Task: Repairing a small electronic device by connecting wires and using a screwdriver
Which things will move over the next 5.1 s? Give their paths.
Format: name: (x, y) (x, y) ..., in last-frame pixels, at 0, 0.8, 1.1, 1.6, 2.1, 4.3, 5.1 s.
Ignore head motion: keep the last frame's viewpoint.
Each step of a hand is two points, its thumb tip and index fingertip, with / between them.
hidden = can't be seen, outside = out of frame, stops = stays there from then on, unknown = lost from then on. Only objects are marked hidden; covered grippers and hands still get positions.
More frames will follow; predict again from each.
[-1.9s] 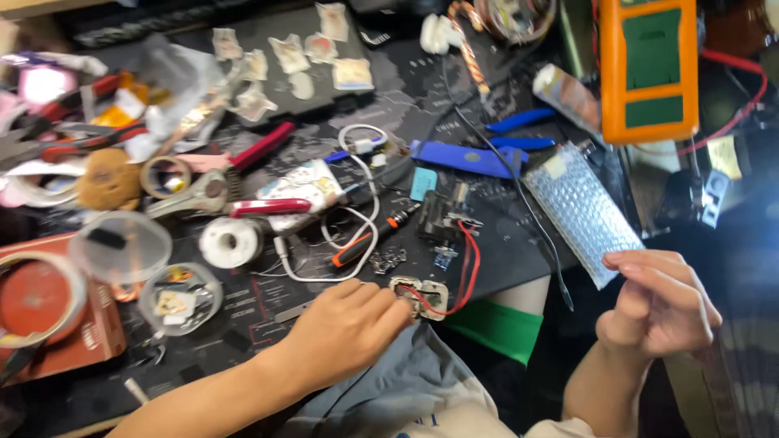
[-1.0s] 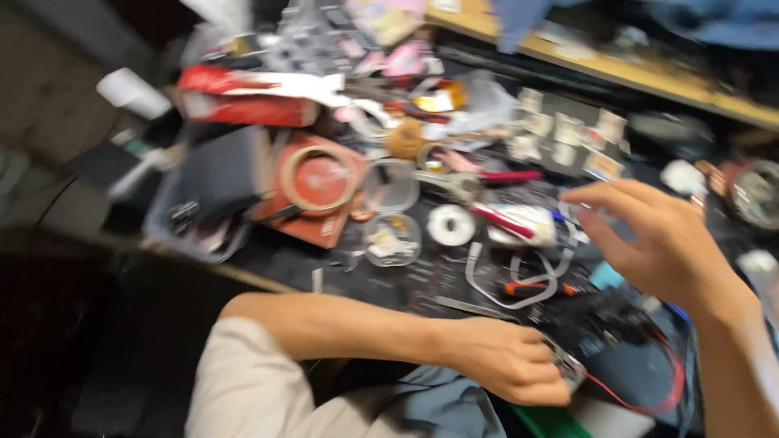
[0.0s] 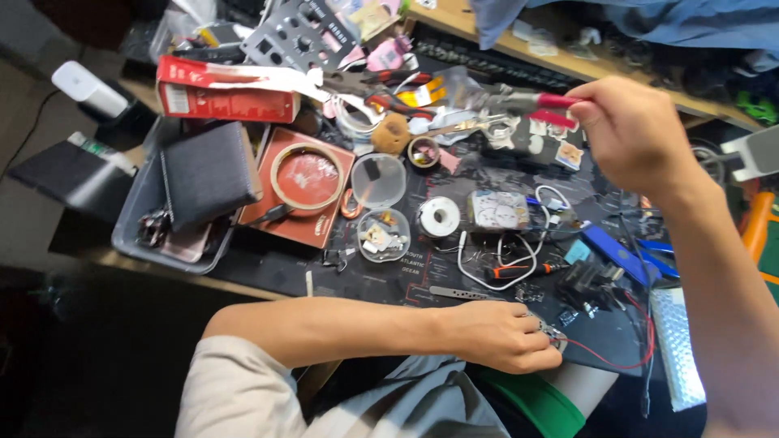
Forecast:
red-handled wire stripper: (536, 105) (597, 182) (586, 193) (611, 200) stops
metal scissors: (469, 127) (469, 127) (469, 127) (457, 101) (450, 105) (520, 146) (520, 146)
opened smartwatch body: (551, 337) (545, 339) (553, 341) (553, 344) (555, 347) (559, 336) (587, 332)
red and black wire leads: (635, 347) (635, 347) (635, 347) (635, 347) (635, 347) (635, 347) (661, 352)
left hand: (547, 342)/(538, 352) (547, 328)/(539, 322) (548, 332)/(540, 331) (548, 328)/(538, 333) (555, 331)/(546, 333) (544, 340)/(538, 332) (562, 358)/(562, 355)
right hand: (577, 106)/(570, 99) (633, 201)/(633, 193) (606, 200)/(613, 187) (456, 141)/(450, 125) (443, 143)/(449, 149) outside outside

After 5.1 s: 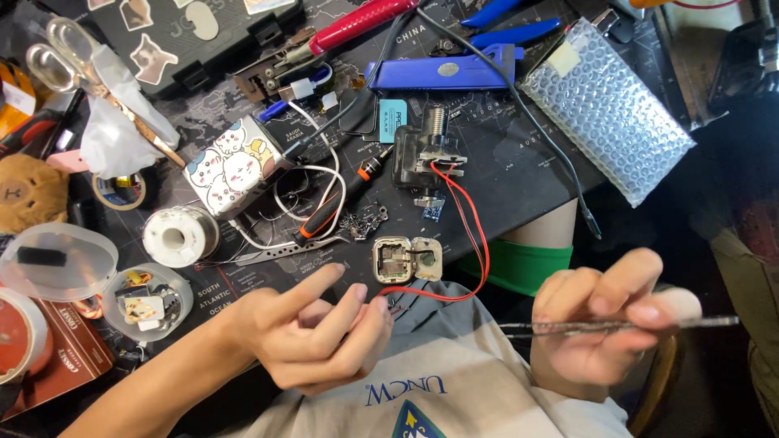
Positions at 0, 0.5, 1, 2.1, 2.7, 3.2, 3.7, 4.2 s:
opened smartwatch body: (407, 259) (408, 250) (396, 242) (382, 239) (368, 241) stops
black tweezers: (618, 326) (537, 241) (524, 253) (465, 276) (469, 292) (451, 294) (455, 299) (448, 299)
red and black wire leads: (477, 249) (438, 217) (425, 212) (427, 216) (411, 223) (414, 220) stops
left hand: (374, 334)/(383, 318) (376, 286)/(383, 262) (363, 270)/(371, 249) (361, 258)/(367, 242) (345, 265)/(359, 244) stops
right hand: (645, 341)/(636, 319) (558, 252)/(561, 241) (498, 267)/(500, 246) (442, 281)/(442, 271) (440, 296)/(434, 271) (428, 288)/(433, 275) (428, 293)/(434, 278) (425, 290)/(427, 274)

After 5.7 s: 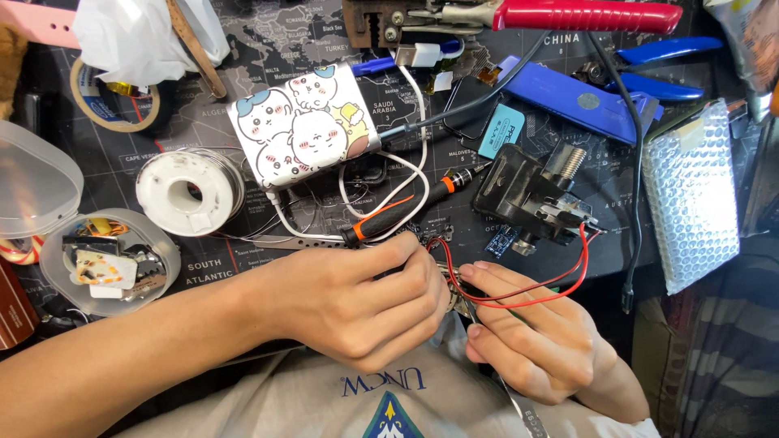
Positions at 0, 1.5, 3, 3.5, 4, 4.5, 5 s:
opened smartwatch body: (455, 292) (456, 302) (457, 306) (460, 301) (464, 307) (444, 308) (438, 302)
black tweezers: (505, 380) (525, 361) (529, 375) (661, 399) (557, 362) (464, 329) (498, 331)
red and black wire leads: (545, 292) (543, 280) (532, 270) (518, 278) (481, 246) stops
left hand: (439, 313)/(438, 287) (426, 319)/(431, 294) (431, 321)/(426, 298) (424, 353)/(425, 314) (447, 403)/(373, 368) (443, 344)/(394, 313) (437, 318)/(396, 290)
right hand: (472, 346)/(482, 331) (475, 337)/(481, 318) (486, 353)/(490, 333) (632, 378)/(604, 351) (485, 341)/(524, 284) (449, 341)/(472, 284) (431, 329)/(459, 284)

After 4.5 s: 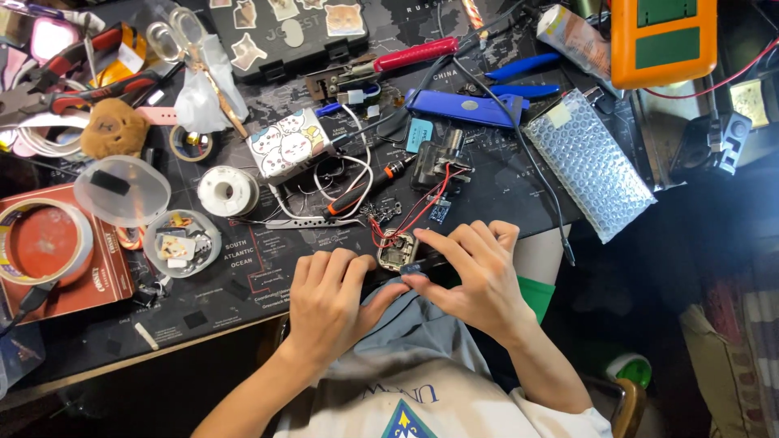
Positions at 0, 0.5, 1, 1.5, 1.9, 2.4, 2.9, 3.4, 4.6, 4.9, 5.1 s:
opened smartwatch body: (398, 251) (397, 252) (398, 253) (396, 251) (384, 260) (386, 261) (395, 265) (397, 265) (387, 272) stops
black tweezers: (416, 266) (441, 264) (466, 261) (516, 274) (523, 284) (520, 292) (445, 258) stops
red and black wire leads: (421, 211) (421, 211) (421, 207) (397, 199) (387, 194) (388, 193) (406, 198) (413, 198) (394, 190) stops
left hand: (404, 282)/(368, 266) (405, 272)/(367, 248) (417, 266)/(374, 245) (416, 259)/(375, 246) (398, 278)/(379, 255) (402, 278)/(384, 252) (409, 288)/(388, 255) (407, 286)/(390, 259) (403, 298)/(393, 266) stops
right hand: (405, 275)/(418, 234) (394, 272)/(404, 230) (447, 290)/(459, 222) (502, 311)/(503, 234) (511, 317)/(509, 242) (483, 285)/(486, 250) (424, 280)/(406, 244) (412, 275)/(403, 247) (403, 288)/(413, 251) stops

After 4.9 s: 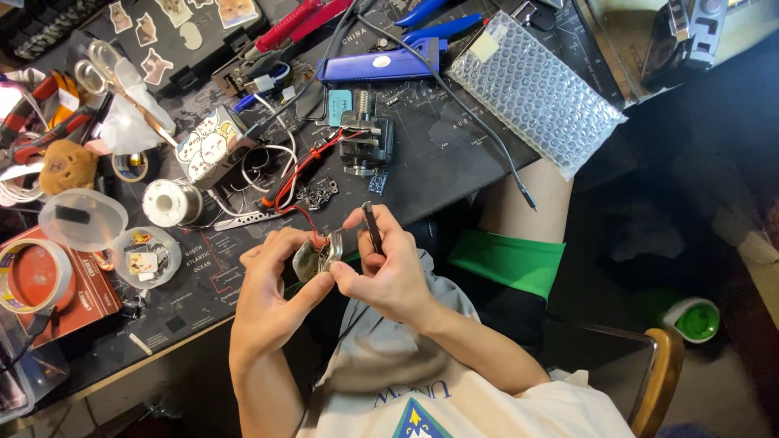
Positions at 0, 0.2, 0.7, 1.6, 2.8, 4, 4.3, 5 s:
opened smartwatch body: (318, 255) (319, 255) (325, 256) (331, 247) (333, 245) stops
black tweezers: (372, 230) (374, 231) (380, 239) (393, 237) (391, 247) stops
red and black wire leads: (304, 164) (302, 169) (305, 174) (332, 181) (368, 190) (374, 207) stops
left hand: (336, 278)/(324, 250) (337, 279)/(323, 252) (340, 280)/(323, 248) (340, 268)/(309, 239) (338, 255)/(306, 230) (331, 248)/(305, 229) stops
right hand: (338, 267)/(348, 229) (339, 267)/(348, 230) (343, 264)/(348, 229) (355, 253)/(353, 223) (358, 244)/(354, 217) stops

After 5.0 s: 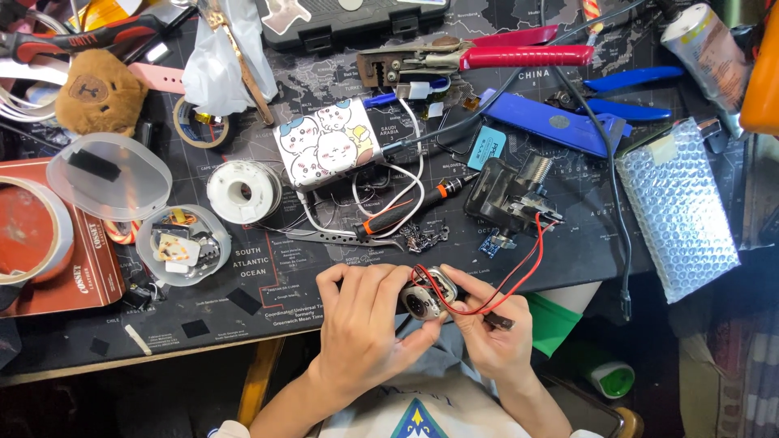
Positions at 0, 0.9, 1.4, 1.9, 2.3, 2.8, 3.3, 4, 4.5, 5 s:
opened smartwatch body: (428, 294) (425, 297) (427, 295) (427, 293) (431, 293) (440, 290) (447, 288) stops
black tweezers: (494, 319) (482, 285) (503, 286) (511, 287) (503, 286) (501, 287) stops
red and black wire leads: (509, 286) (520, 270) (525, 278) stops
left hand: (438, 311)/(408, 276) (434, 312)/(416, 276) (432, 314)/(415, 276) (432, 314)/(414, 274) (442, 317)/(418, 280) (440, 306)/(435, 287) (449, 308)/(444, 285) (449, 299)/(452, 287) stops
right hand: (451, 303)/(447, 268) (446, 283)/(442, 265) (483, 266)/(483, 259) (491, 266)/(490, 263) (493, 265)/(490, 265) (493, 271)/(490, 266) stops

